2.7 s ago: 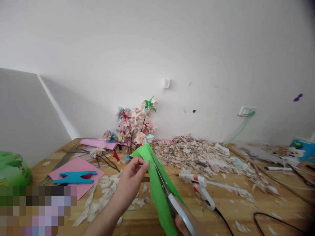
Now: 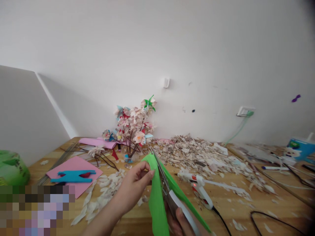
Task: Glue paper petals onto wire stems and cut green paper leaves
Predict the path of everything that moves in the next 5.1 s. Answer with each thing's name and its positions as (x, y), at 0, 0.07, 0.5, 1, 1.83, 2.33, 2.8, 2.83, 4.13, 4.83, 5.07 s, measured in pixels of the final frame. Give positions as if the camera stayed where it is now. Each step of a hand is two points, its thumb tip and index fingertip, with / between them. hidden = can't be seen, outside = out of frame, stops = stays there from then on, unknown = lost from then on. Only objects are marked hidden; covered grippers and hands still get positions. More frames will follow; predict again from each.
large silver scissors: hidden hidden (177, 187) (195, 174) (189, 180) (184, 181) (182, 179) (182, 180) (169, 196) (178, 193) (178, 190)
green crepe paper strip: (157, 195) (157, 196) (161, 199) (182, 195) (177, 193) (173, 191) (169, 193) (168, 194) (150, 199) (156, 212) (160, 224)
long folded green crepe paper: (183, 197) (186, 200) (186, 200) (130, 169) (86, 145) (77, 151) (68, 157) stops

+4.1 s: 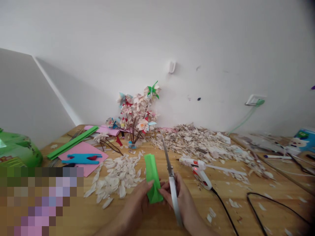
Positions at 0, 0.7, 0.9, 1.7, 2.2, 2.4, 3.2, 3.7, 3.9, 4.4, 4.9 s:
large silver scissors: (171, 177) (179, 174) (179, 172) (183, 170) (182, 171) (182, 171) (189, 168) (197, 166) (199, 166) (199, 166) (197, 164)
green crepe paper strip: (153, 178) (158, 189) (162, 199) (160, 203) (161, 206) (161, 210) (163, 194) (166, 184) stops
left hand: (156, 183)/(163, 182) (164, 198)/(171, 196) (169, 210)/(173, 207) (168, 200)/(170, 208) (169, 198)/(167, 206) (169, 200)/(168, 211) (170, 201)/(166, 203) (168, 203)/(158, 197) (167, 202)/(157, 197) (158, 187)/(159, 199) (163, 195)/(157, 203)
right hand: (157, 189)/(167, 183) (162, 186)/(170, 181) (163, 184)/(172, 180) (166, 180)/(175, 178) (164, 182)/(175, 179) (165, 182)/(175, 179) (170, 175)/(181, 175) (177, 169)/(187, 171) (178, 168)/(189, 171) stops

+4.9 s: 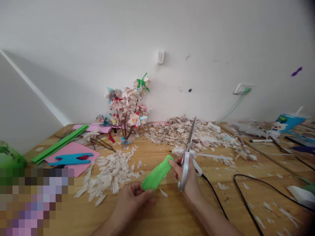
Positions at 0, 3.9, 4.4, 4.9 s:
large silver scissors: (187, 154) hidden hidden (161, 174)
green crepe paper strip: (157, 174) (119, 159) (122, 165) (123, 169)
left hand: (154, 187)/(150, 195) (124, 154)/(124, 162) (129, 162)/(128, 172) (130, 165)/(128, 173)

